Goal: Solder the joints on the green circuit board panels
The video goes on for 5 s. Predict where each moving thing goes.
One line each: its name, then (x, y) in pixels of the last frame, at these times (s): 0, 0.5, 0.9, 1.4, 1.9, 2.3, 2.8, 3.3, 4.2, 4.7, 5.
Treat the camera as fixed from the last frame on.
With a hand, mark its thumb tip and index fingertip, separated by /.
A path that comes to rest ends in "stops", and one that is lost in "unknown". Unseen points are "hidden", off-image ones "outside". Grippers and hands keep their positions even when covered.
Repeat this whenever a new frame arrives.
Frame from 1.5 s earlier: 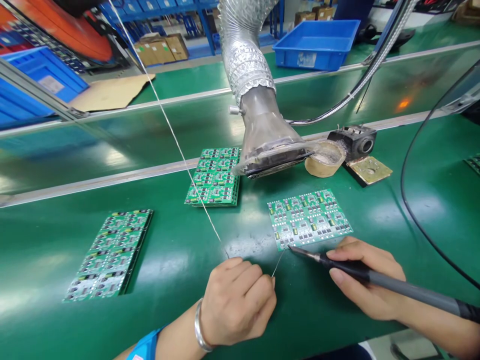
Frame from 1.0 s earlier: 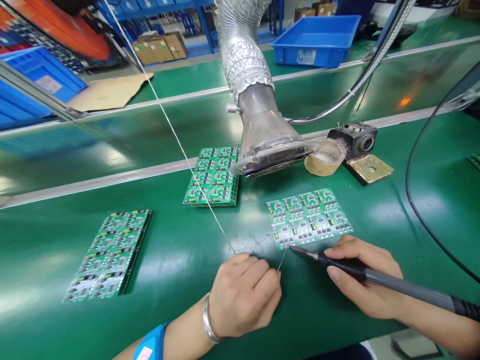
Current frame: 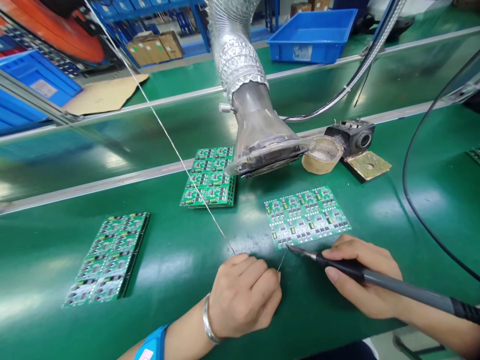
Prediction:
gray and black soldering iron: (371, 277) (376, 275) (390, 272) (398, 265) (392, 267) (398, 268) (397, 267) (407, 267) (400, 302) (409, 289) (435, 260)
silver solder wire: (182, 163) (183, 165) (180, 163) (180, 169) (187, 160) (188, 160) (194, 160) (199, 154) (199, 162) (170, 181) (191, 162)
left hand: (276, 274)/(273, 288) (280, 270)/(275, 282) (281, 272)/(283, 273) (293, 270)/(297, 271) (292, 266)/(294, 266) (293, 263)/(296, 262) (297, 260)/(299, 259) (302, 256)/(303, 255) (317, 280)/(319, 283) (299, 277)/(302, 276) (307, 296)/(307, 308)
right hand: (334, 266)/(327, 259) (339, 263)/(333, 260) (349, 259)/(346, 255) (353, 256)/(352, 252) (349, 258)/(346, 252) (352, 256)/(352, 252) (353, 256)/(352, 252) (360, 255)/(360, 252) (351, 275)/(345, 272) (363, 256)/(356, 257) (382, 246)/(381, 237)

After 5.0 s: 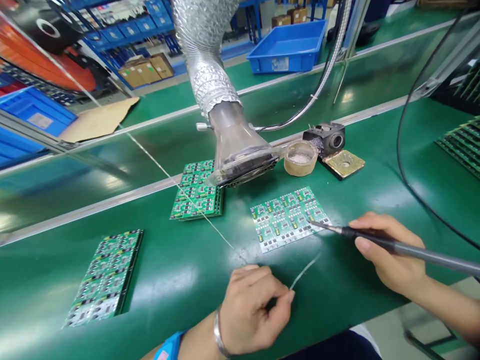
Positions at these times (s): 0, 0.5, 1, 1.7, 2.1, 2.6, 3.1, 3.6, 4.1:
gray and black soldering iron: (398, 247) (388, 248) (386, 250) (392, 250) (400, 249) (403, 252) (419, 244) (409, 246) (419, 247)
silver solder wire: (172, 179) (177, 182) (180, 180) (183, 175) (184, 177) (184, 179) (197, 165) (202, 173) (203, 172)
left hand: (289, 294)/(289, 305) (277, 282)/(278, 296) (279, 277)/(278, 291) (287, 270)/(283, 284) (290, 270)/(287, 281) (293, 267)/(290, 273) (311, 259)/(305, 278) (312, 255)/(304, 274) (317, 250)/(308, 267)
right hand: (355, 238)/(353, 230) (347, 242)/(347, 239) (345, 243)/(345, 240) (350, 242)/(350, 240) (359, 240)/(358, 239) (360, 242)/(360, 240) (372, 235)/(374, 233) (364, 238)/(366, 235) (373, 237)/(373, 233)

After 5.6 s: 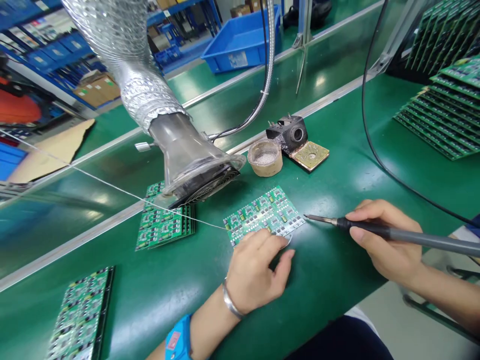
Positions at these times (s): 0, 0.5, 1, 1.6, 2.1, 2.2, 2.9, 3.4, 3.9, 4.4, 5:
gray and black soldering iron: (395, 234) (399, 234) (383, 232) (314, 268) (300, 259) (308, 239) (301, 223) (301, 225) (303, 224) (304, 223) (327, 203)
silver solder wire: (143, 200) (96, 238) (97, 211) (67, 233) (36, 262) (42, 258) (68, 242) (74, 239) (78, 237) (85, 233) (104, 216)
green circuit board panel: (263, 218) (267, 234) (312, 277) (272, 230) (272, 231) (271, 232) (275, 229) stops
left hand: (285, 250)/(285, 248) (239, 275)/(235, 265) (277, 300)/(273, 263) (244, 279)/(250, 276) (214, 278)/(217, 281) (206, 278)/(207, 287) (215, 285)/(213, 295) (218, 287)/(214, 298) (223, 280)/(220, 292) (231, 274)/(227, 285) (251, 263)/(246, 283)
right hand: (352, 226)/(352, 223) (353, 223)/(357, 216) (348, 219)/(340, 208) (284, 255)/(271, 251) (277, 245)/(264, 256) (284, 235)/(267, 237) (282, 230)/(269, 231) (284, 231)/(269, 232) (286, 231)/(270, 231) (287, 230)/(272, 231) (305, 214)/(296, 213)

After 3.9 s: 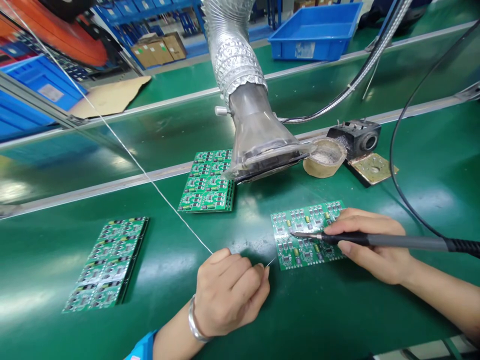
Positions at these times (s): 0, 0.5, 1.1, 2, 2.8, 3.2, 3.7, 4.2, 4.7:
gray and black soldering iron: (373, 240) (375, 239) (404, 226) (401, 229) (431, 219) (423, 221) (427, 220) (458, 218) (464, 216)
silver solder wire: (151, 180) (156, 178) (179, 167) (187, 167) (203, 159) (207, 163) (208, 162) (212, 160) (214, 167)
left hand: (264, 267)/(262, 278) (270, 264)/(267, 274) (300, 261)/(289, 279) (303, 255)/(291, 271) (325, 248)/(312, 262) (323, 245)/(310, 260) (326, 242)/(315, 257) (327, 247)/(328, 241) (357, 267)/(363, 267)
right hand: (341, 240)/(329, 235) (343, 239)/(331, 235) (367, 229)/(358, 225) (365, 232)/(354, 227) (396, 222)/(384, 216) (386, 224)/(375, 219) (387, 223)/(381, 219) (412, 220)/(402, 212) (418, 218)/(411, 210)

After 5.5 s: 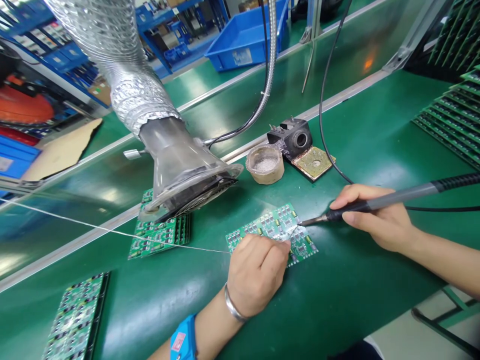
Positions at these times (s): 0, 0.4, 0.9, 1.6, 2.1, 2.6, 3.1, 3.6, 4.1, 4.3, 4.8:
gray and black soldering iron: (374, 203) (380, 202) (380, 204) (355, 270) (323, 287) (313, 259) (310, 258) stops
silver solder wire: (126, 235) (130, 230) (135, 216) (82, 212) (27, 263) (103, 209) (109, 210) stops
left hand: (284, 246)/(288, 254) (289, 246)/(293, 251) (292, 242)/(296, 244) (275, 272)/(281, 277) (227, 316)/(226, 322) (210, 337)/outside (212, 342)/outside (213, 346)/outside (214, 342)/outside (213, 342)/outside (214, 340)/outside
right hand: (341, 213)/(336, 211) (346, 211)/(342, 208) (345, 213)/(342, 209) (316, 251)/(299, 244) (288, 266)/(279, 267) (287, 258)/(279, 253) (287, 259)/(278, 257) (287, 259)/(279, 254) (284, 260)/(278, 257) stops

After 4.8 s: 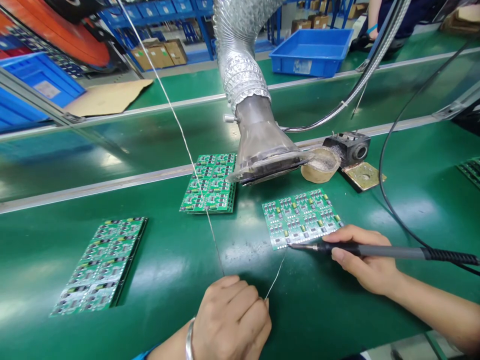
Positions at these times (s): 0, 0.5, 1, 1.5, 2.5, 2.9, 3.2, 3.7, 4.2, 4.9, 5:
gray and black soldering iron: (365, 250) (367, 249) (395, 240) (388, 238) (387, 238) (409, 238) (416, 229) (408, 233) (412, 233) (430, 232) (431, 231)
silver solder wire: (192, 162) (196, 162) (203, 158) (211, 151) (214, 154) (212, 149) (217, 148) (213, 151) (211, 152) (212, 150) (213, 148)
left hand: (263, 301)/(253, 328) (271, 296)/(261, 321) (283, 301)/(274, 326) (293, 286)/(286, 310) (298, 271)/(290, 290) (296, 271)/(293, 293) (321, 273)/(318, 287) (315, 261)/(312, 276) (319, 258)/(314, 271) (326, 257)/(318, 269) (331, 260)/(323, 269)
right hand: (333, 248)/(327, 244) (336, 246)/(331, 244) (360, 238)/(353, 234) (354, 235)/(349, 234) (355, 236)/(351, 235) (374, 234)/(365, 231) (383, 225)/(376, 224) (371, 230)/(366, 229) (376, 230)/(370, 229) (391, 228)/(385, 227) (391, 227)/(385, 227)

